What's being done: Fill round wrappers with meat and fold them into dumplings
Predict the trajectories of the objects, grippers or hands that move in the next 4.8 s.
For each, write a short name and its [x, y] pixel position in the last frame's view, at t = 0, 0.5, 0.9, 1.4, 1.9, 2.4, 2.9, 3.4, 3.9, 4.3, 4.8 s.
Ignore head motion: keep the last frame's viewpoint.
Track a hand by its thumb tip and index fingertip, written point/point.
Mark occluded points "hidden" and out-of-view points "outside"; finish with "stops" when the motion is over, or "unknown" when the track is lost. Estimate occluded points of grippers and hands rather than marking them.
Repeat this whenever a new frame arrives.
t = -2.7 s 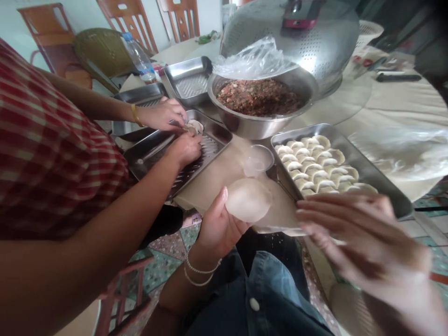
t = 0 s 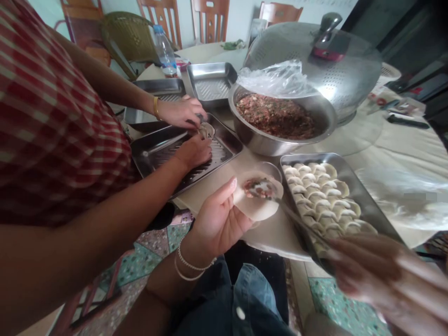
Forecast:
round dough wrapper / dumpling: [257, 196] [255, 201] [263, 211] [257, 219] [244, 209] [225, 198] [240, 206] [235, 203] [245, 212] [238, 207] [242, 211]
long metal spoon: [298, 219] [315, 220] [328, 220] [312, 123] [326, 124] stops
left hand: [237, 178]/[264, 174] [237, 184]/[262, 181] [246, 191]/[272, 190] [237, 196]/[266, 195] [223, 189]/[249, 183] [206, 187]/[224, 175] [219, 190]/[244, 181] [217, 189]/[241, 181] [225, 192]/[254, 187] [214, 189]/[247, 182] [214, 190]/[253, 182]

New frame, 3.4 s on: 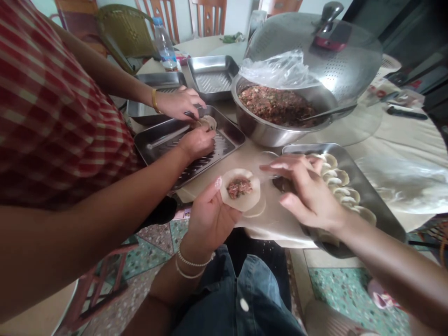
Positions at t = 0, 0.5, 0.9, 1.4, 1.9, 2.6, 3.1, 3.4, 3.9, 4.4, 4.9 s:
round dough wrapper / dumpling: [240, 189] [250, 197] [244, 193] [247, 196] [267, 208] [263, 213] [270, 218] [270, 219] [273, 220] [277, 223] [277, 222]
left hand: [222, 177]/[246, 168] [230, 179]/[258, 174] [220, 176]/[251, 169] [219, 176]/[257, 169] [239, 181]/[275, 184] [244, 189]/[279, 194] [253, 198]/[283, 201] [258, 206]/[285, 201] [257, 207]/[280, 194] [260, 219]/[283, 205] [258, 211]/[283, 204]
right hand: [275, 199]/[265, 168] [272, 200]/[257, 172] [265, 202]/[255, 168] [266, 282]/[254, 232] [294, 283]/[287, 252] [281, 231]/[282, 231] [279, 229]/[279, 232] [281, 220]/[283, 223] [273, 231]/[305, 206] [277, 231]/[301, 215] [273, 225]/[303, 208]

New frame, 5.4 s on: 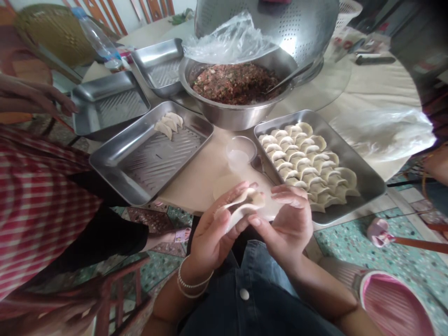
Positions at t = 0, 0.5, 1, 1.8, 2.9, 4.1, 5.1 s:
left hand: [232, 208]/[245, 187] [257, 235]/[245, 188] [253, 230]/[251, 193] [251, 225]/[252, 195] [221, 204]/[246, 198] [233, 208]/[241, 189] [250, 226]/[247, 185]
right hand: [250, 215]/[271, 201] [253, 212]/[262, 201] [259, 212]/[256, 212] [250, 216]/[258, 201] [251, 215]/[255, 207] [256, 207]/[256, 203] [261, 207]/[261, 203]

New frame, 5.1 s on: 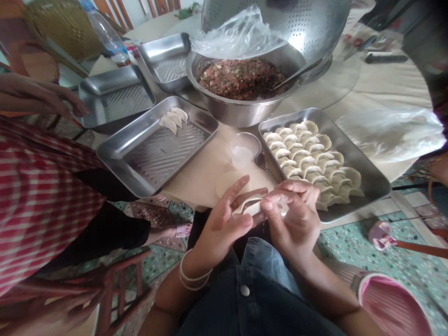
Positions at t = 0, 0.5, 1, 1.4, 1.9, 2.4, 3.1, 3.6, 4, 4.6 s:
round dough wrapper / dumpling: [255, 205] [250, 200] [258, 207] [253, 195] [254, 197] [250, 198] [250, 197] [252, 195] [249, 202] [238, 207]
left hand: [253, 219]/[251, 180] [255, 222]/[244, 179] [263, 232]/[264, 194] [268, 229]/[242, 177] [267, 223]/[251, 176] [264, 219]/[239, 173] [273, 231]/[240, 176] [261, 219]/[240, 172] [258, 214]/[257, 185] [245, 215]/[238, 184]
right hand: [263, 202]/[264, 198] [257, 201]/[259, 193] [259, 206]/[265, 191] [260, 195]/[261, 188] [255, 198]/[255, 193] [257, 196]/[256, 191] [252, 201]/[247, 195] [254, 201]/[244, 196] [244, 211]/[238, 205] [242, 216]/[255, 198]

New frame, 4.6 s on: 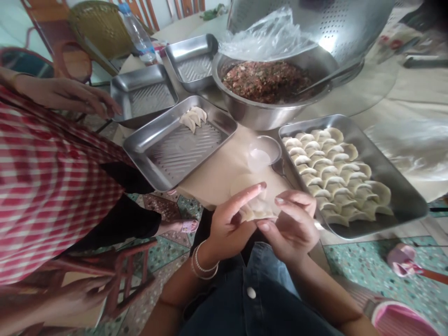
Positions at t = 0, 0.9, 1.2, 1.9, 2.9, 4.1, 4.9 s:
round dough wrapper / dumpling: [257, 211] [256, 223] [248, 223] [230, 209] [338, 202] [299, 206] [216, 111]
left hand: [262, 219]/[259, 188] [241, 205]/[266, 205] [234, 202]/[258, 209] [219, 199]/[234, 189] [260, 204]/[289, 199] [266, 197]/[290, 198] [266, 221]/[281, 213]
right hand: [260, 220]/[279, 205] [265, 224]/[257, 225] [243, 228]/[240, 230] [252, 212]/[251, 204] [358, 210]/[353, 203] [307, 204]/[300, 203] [210, 106]/[212, 108]

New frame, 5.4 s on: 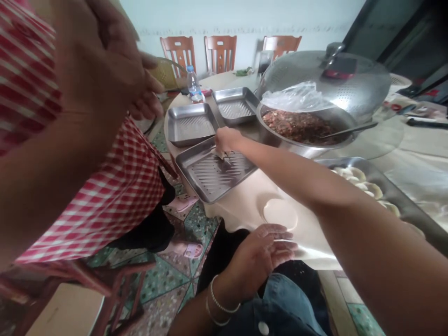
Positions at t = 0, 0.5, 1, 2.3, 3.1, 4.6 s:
long metal spoon: [344, 131] [344, 131] [344, 131] [344, 131] [344, 131] [320, 123]
round dough wrapper: [281, 214] [281, 214] [281, 214] [278, 213] [322, 212] [283, 217]
left hand: [275, 236]/[285, 232] [272, 233]/[280, 229] [241, 202]/[245, 196] [258, 203]/[262, 199] [278, 214]/[289, 208] [270, 206]/[285, 198]
right hand: [214, 149]/[218, 143] [214, 137]/[218, 132] [290, 217]/[302, 228] [290, 224]/[290, 228] [328, 191]/[334, 196] [333, 112]/[330, 126]

